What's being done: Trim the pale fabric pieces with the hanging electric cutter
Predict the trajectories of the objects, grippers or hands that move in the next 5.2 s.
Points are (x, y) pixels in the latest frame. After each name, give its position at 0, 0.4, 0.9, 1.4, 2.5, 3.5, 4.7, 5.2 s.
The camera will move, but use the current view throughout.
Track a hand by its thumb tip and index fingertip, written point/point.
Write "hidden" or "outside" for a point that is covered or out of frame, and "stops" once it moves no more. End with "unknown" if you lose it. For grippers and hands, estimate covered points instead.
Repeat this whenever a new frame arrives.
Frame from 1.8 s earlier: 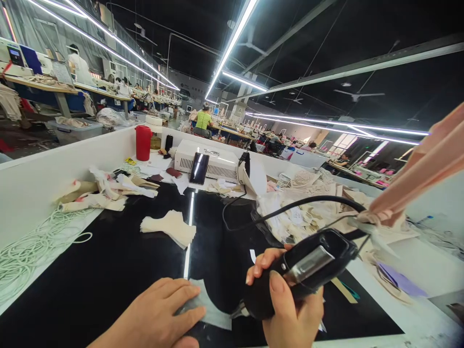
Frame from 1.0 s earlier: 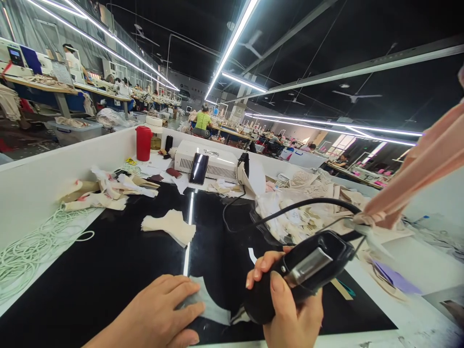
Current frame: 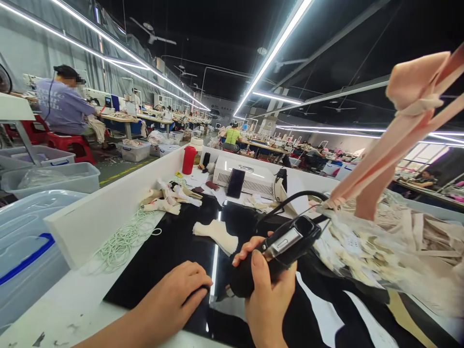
black electric cutter: (276, 256) (267, 252) (266, 257) (310, 261) (293, 250) (291, 270) (305, 259) (304, 258)
sheer pale fabric piece: (233, 306) (229, 305) (229, 309) (245, 318) (239, 304) (232, 309) (232, 298) (232, 299)
left hand: (202, 291)/(214, 291) (199, 284)/(212, 289) (198, 289)/(214, 295) (210, 303)/(228, 315) outside/(245, 289) outside/(248, 287) (231, 317)/(242, 291) outside/(249, 299)
right hand: (256, 246)/(269, 238) (247, 243)/(260, 239) (247, 250)/(258, 244) (287, 249)/(302, 244) (270, 242)/(283, 237) (269, 267)/(280, 251) (284, 248)/(298, 244) (281, 250)/(294, 248)

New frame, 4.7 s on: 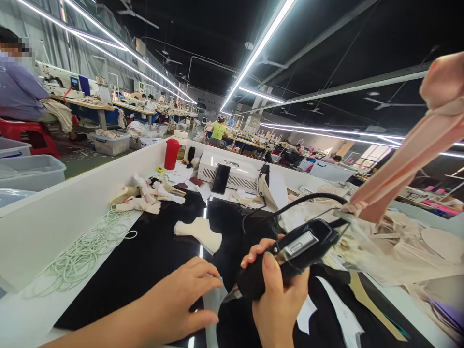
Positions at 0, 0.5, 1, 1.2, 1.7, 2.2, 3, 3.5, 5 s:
black electric cutter: (286, 258) (286, 258) (287, 257) (287, 258) (288, 260) (287, 265) (291, 288) (293, 285) (291, 268)
sheer pale fabric piece: (213, 302) (213, 303) (214, 303) (215, 304) (217, 305) (216, 305) (215, 305) (217, 302) (223, 304)
left hand: (212, 323)/(224, 293) outside/(231, 300) outside/(225, 286) outside/(227, 294) (210, 346)/(230, 296) outside/(228, 296) outside/(230, 294) (209, 327)/(224, 291) (207, 330)/(226, 317)
right hand: (266, 248)/(280, 243) (264, 250)/(276, 246) (265, 248)/(277, 245) (264, 249)/(276, 246) (266, 250)/(278, 247) (266, 255)/(278, 249) (269, 277)/(279, 262) (268, 275)/(282, 262) (269, 257)/(284, 253)

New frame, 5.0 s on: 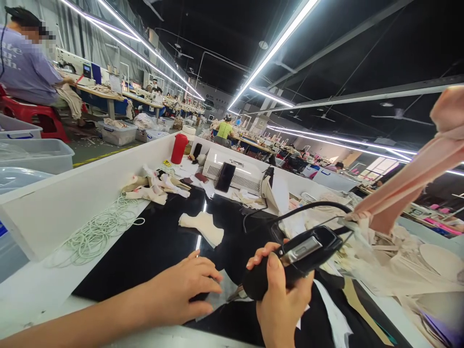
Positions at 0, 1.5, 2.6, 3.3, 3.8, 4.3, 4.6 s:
black electric cutter: (291, 262) (306, 279) (343, 275) (404, 274) (400, 267) outside outside
sheer pale fabric piece: (222, 291) (220, 294) (227, 294) (218, 294) (222, 293) (215, 279) (210, 231)
left hand: (206, 312)/(225, 302) (202, 331)/(220, 311) (214, 337)/(237, 314) (210, 284)/(220, 270) (213, 285)/(214, 284) (218, 268)/(213, 264) (208, 225)/(207, 215)
right hand: (271, 251)/(286, 249) (270, 259)/(285, 253) (301, 256)/(311, 261) (302, 253)/(304, 250) (294, 258)/(300, 243) (234, 274)/(230, 269) (224, 241)/(219, 246)

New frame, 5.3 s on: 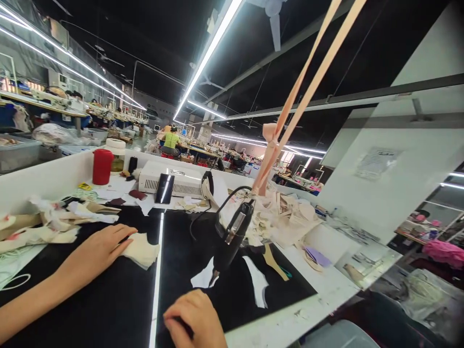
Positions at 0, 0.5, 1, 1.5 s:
left hand: (133, 242)/(138, 233) (179, 301)/(191, 301) (209, 318)/(219, 317) (236, 333)/(249, 336)
right hand: (168, 315)/(166, 319) (272, 299)/(267, 291) (266, 296)/(260, 300) (257, 294)/(255, 296)

